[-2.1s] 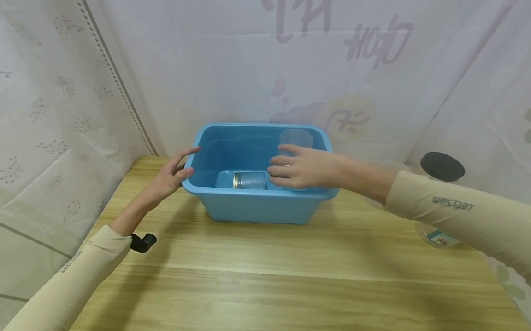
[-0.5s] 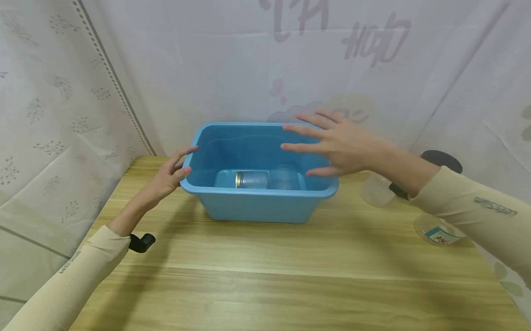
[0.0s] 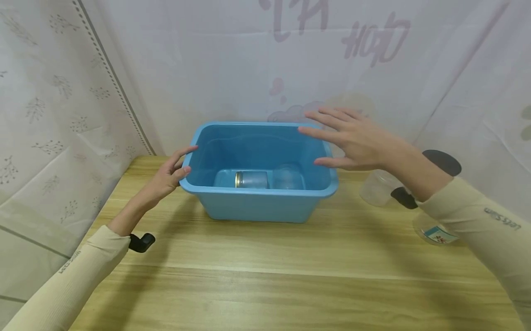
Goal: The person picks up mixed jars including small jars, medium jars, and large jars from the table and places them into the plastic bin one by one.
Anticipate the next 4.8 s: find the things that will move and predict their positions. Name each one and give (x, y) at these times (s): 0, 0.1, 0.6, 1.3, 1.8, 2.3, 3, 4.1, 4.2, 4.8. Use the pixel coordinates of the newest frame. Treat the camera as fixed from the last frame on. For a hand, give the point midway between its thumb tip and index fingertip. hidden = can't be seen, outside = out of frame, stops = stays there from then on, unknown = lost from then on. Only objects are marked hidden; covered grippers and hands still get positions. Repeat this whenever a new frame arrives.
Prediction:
right hand: (319, 147) (320, 147) (338, 142) (359, 136) (383, 127) (399, 133) (427, 146) (460, 169) (463, 170) (476, 176)

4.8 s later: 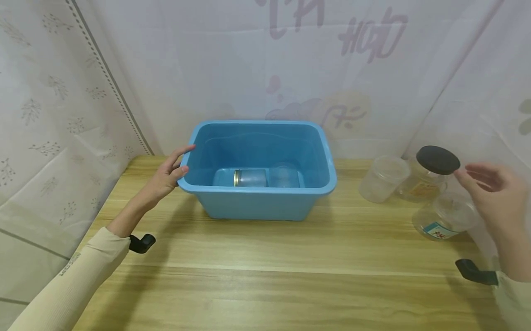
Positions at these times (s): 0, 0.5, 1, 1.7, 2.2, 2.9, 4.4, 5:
clear jar with teal label: (445, 217) (445, 217) (445, 217) (445, 215) (443, 216) (444, 206) (429, 190) (423, 189)
right hand: (473, 172) (463, 184) (457, 190) (458, 197) (457, 202) (460, 194) (440, 183) (430, 180)

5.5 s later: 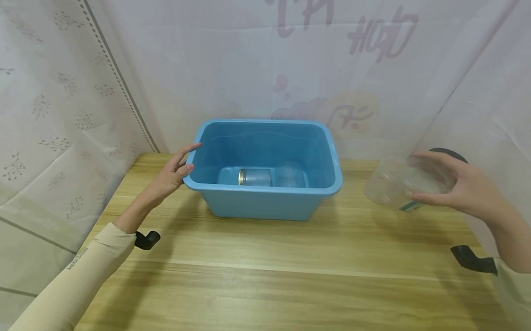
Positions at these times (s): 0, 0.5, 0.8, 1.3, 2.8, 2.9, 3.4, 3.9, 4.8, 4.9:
clear jar with teal label: (421, 183) (413, 170) (407, 165) (398, 156) (362, 129) (359, 128) (343, 127) (336, 127) (325, 129) (324, 130)
right hand: (425, 178) (419, 165) (412, 159) (402, 150) (368, 129) (365, 129) (344, 129) (333, 131) (322, 146) (321, 147)

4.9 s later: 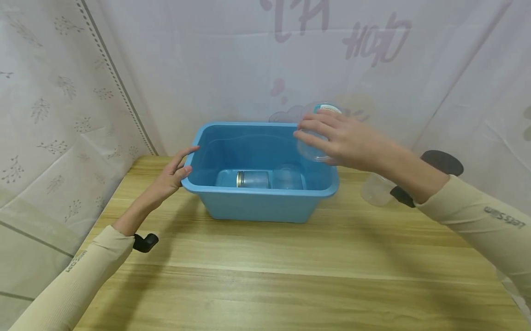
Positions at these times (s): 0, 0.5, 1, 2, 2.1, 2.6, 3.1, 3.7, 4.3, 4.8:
clear jar with teal label: (319, 132) (310, 138) (300, 142) (298, 178) stops
right hand: (318, 149) (311, 146) (301, 152) (301, 165) (304, 166) (299, 165) (309, 154) (333, 142) (352, 142) (364, 140)

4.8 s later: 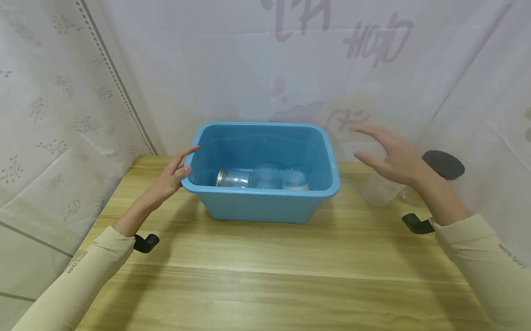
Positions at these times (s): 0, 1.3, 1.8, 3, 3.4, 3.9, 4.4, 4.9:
right hand: (365, 141) (402, 134) (397, 151) (396, 163) (397, 164) (400, 166) (398, 170) (397, 171)

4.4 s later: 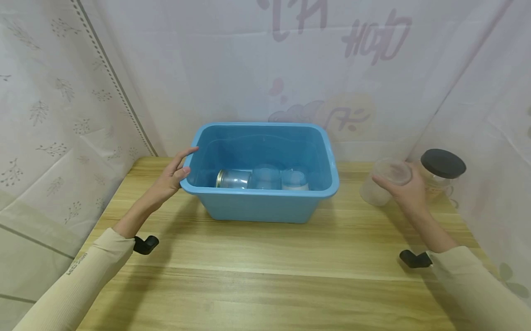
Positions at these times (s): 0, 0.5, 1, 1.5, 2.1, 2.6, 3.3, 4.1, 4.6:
frosted jar with translucent lid: (386, 182) (386, 182) (385, 182) (388, 177) (386, 175) (387, 168) (387, 155) (374, 141) (369, 134)
right hand: (398, 169) (398, 170) (398, 170) (399, 163) (394, 165) (393, 159) (393, 146) (382, 133) (378, 126)

